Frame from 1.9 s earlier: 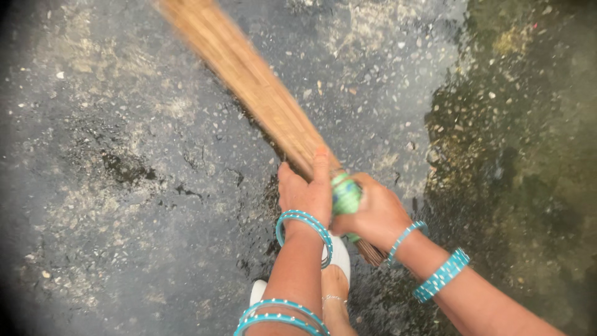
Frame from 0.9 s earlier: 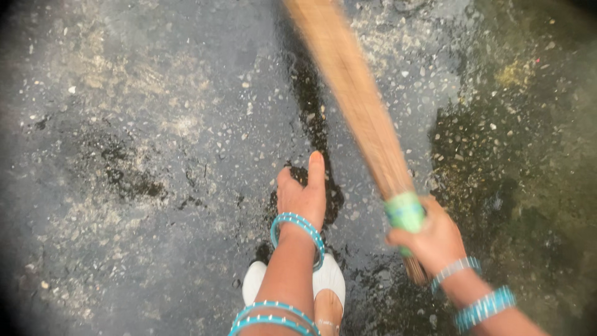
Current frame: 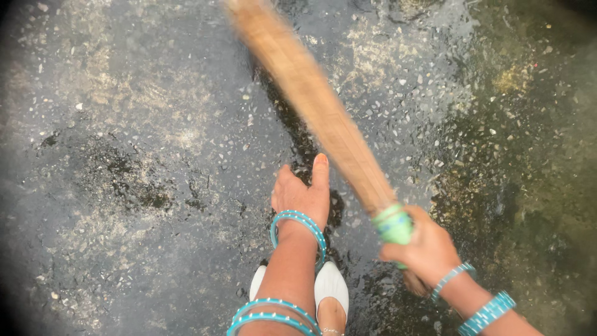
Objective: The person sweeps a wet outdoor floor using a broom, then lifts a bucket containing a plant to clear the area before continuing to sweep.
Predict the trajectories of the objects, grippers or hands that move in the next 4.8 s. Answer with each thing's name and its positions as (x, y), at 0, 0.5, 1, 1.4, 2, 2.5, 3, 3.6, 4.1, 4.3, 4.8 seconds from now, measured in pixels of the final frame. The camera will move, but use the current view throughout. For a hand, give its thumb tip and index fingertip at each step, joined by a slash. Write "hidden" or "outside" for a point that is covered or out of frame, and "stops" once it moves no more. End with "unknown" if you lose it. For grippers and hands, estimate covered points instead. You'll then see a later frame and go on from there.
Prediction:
straw broom with green binding: (334, 135) (416, 139) (413, 111) (385, 127) (490, 136) (306, 129) (426, 130) (348, 149) (343, 143) (277, 156) (437, 155)
left hand: (323, 158)/(281, 167) (341, 154)/(298, 165) (340, 139)/(299, 155) (330, 138)/(294, 155) (315, 141)/(287, 161) (318, 147)/(287, 164) (331, 160)/(301, 174) (359, 194)/(320, 196) (336, 189)/(307, 201) (335, 189)/(312, 204) (337, 186)/(308, 198)
right hand: (382, 251)/(399, 213) (376, 216)/(381, 213) (414, 223)/(427, 207) (372, 226)/(383, 213) (436, 200)/(447, 200) (340, 214)/(348, 192) (374, 181)/(379, 180) (364, 249)/(380, 221) (336, 204)/(347, 199) (334, 230)/(344, 208) (388, 210)/(397, 206)

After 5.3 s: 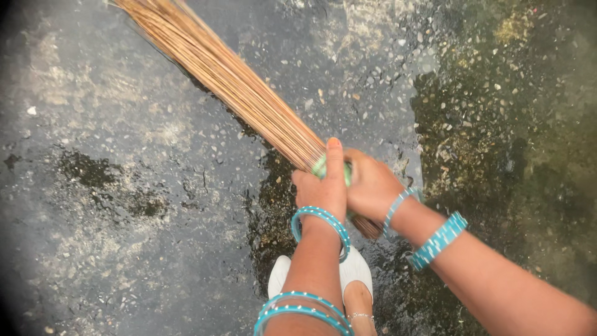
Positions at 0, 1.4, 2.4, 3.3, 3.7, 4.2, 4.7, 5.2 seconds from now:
straw broom with green binding: (259, 112) (489, 19) outside outside outside outside outside outside
left hand: (335, 142)/(306, 171) (349, 67)/(319, 106) outside/(304, 49) outside/(254, 15) outside/(255, 4) outside outside outside
right hand: (332, 184)/(339, 160) (458, 119)/(469, 120) (450, 82)/(460, 74) (398, 54)/(417, 37) outside/(375, 1) outside outside outside

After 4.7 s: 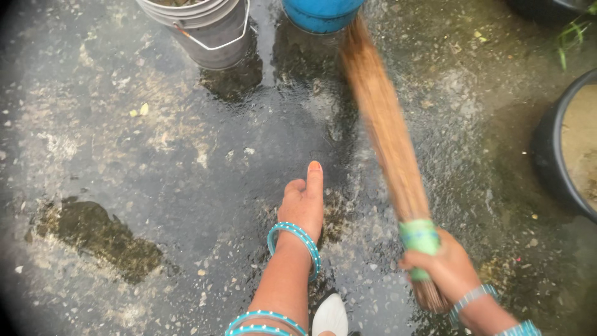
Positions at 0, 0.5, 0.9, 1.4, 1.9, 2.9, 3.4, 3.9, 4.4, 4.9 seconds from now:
straw broom with green binding: (396, 154) (422, 133) (437, 101) (336, 142) (360, 166) (147, 260) (239, 290) (114, 298) (111, 332) (197, 334)
left hand: (314, 164)/(298, 185) (341, 143)/(324, 166) (317, 130)/(306, 157) (306, 144)/(300, 171) (280, 182)/(283, 202) (128, 302)/(154, 303) outside/(108, 326) outside/(156, 333) outside outside
right hand: (404, 258)/(413, 241) (387, 192)/(389, 194) (426, 191)/(436, 183) (345, 242)/(362, 218) (355, 262)/(363, 245) outside/(224, 320) outside outside outside outside

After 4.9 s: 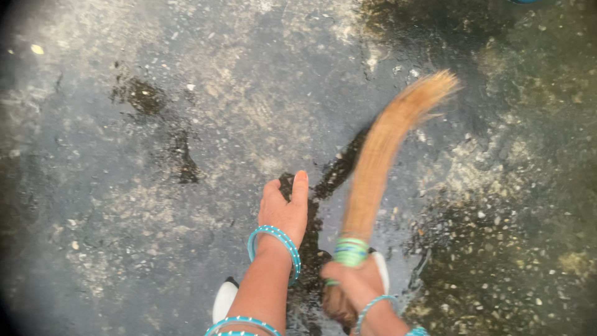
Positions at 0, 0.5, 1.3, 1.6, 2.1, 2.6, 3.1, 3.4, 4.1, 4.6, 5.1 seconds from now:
straw broom with green binding: (368, 182) (274, 118) (244, 174) (434, 296) (275, 293) outside (270, 291) outside (260, 274) (280, 286) (269, 292)
left hand: (303, 174)/(271, 183) (228, 164)/(212, 172) (252, 221)/(230, 214) (293, 276)/(275, 261) (265, 332)/(245, 307) (203, 334)/(196, 310) outside/(202, 315) (212, 335)/(205, 313) (212, 326)/(200, 304) (218, 327)/(203, 308) outside/(228, 306)
right hand: (325, 269)/(333, 266) (296, 231)/(320, 196) (260, 303)/(289, 268) outside outside outside outside outside outside (223, 322)/(239, 319) outside

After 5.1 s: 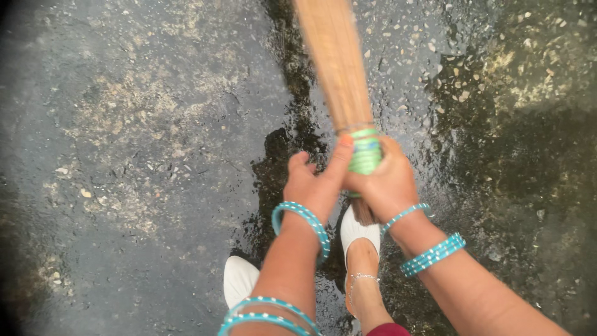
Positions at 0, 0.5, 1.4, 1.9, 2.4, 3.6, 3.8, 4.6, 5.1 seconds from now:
straw broom with green binding: (343, 84) (268, 101) (262, 106) (275, 99) (352, 81) (456, 50) (310, 54) (403, 162) (461, 158)
left hand: (349, 144)/(302, 155) (292, 154)/(264, 166) (306, 172)/(275, 178) (285, 152)/(291, 157) (358, 136)/(354, 135) (379, 75)/(325, 106) (349, 85)/(294, 113) (372, 190)/(314, 183) (385, 203)/(313, 189)
right hand: (340, 173)/(360, 149) (264, 177)/(283, 159) (313, 191)/(320, 190) (301, 116)/(291, 142) (360, 150)/(357, 162) (381, 139)/(385, 151) (321, 171)/(349, 170) (327, 260)/(332, 260) (428, 312)/(440, 288)

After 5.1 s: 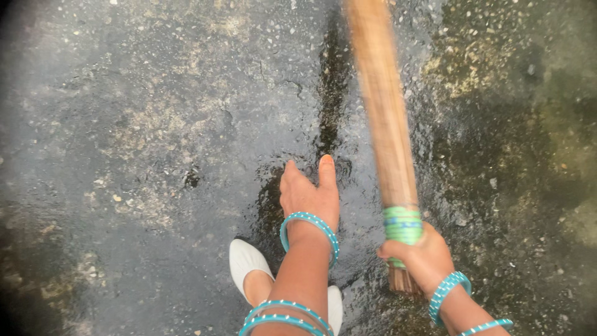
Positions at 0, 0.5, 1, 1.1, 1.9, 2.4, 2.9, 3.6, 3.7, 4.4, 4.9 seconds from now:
straw broom with green binding: (388, 131) (227, 147) (381, 99) (429, 94) (265, 65) (307, 44) (263, 31) (195, 11) outside outside outside
left hand: (328, 157)/(284, 162) (275, 167)/(224, 178) (286, 135)/(239, 147) (284, 132)/(239, 145) (241, 77)/(199, 95) (224, 65)/(186, 89) (242, 44)/(209, 78) (222, 19)/(196, 64) (221, 5)/(195, 52) outside/(209, 32) outside
right hand: (382, 247)/(393, 232) (271, 251)/(281, 236) (384, 210)/(404, 192) (393, 195)/(410, 189) (322, 176)/(338, 154) (288, 127)/(297, 129) (315, 119)/(320, 97) (256, 74)/(264, 69) (270, 63)/(273, 50) (302, 26)/(309, 31) (323, 23)/(332, 14)

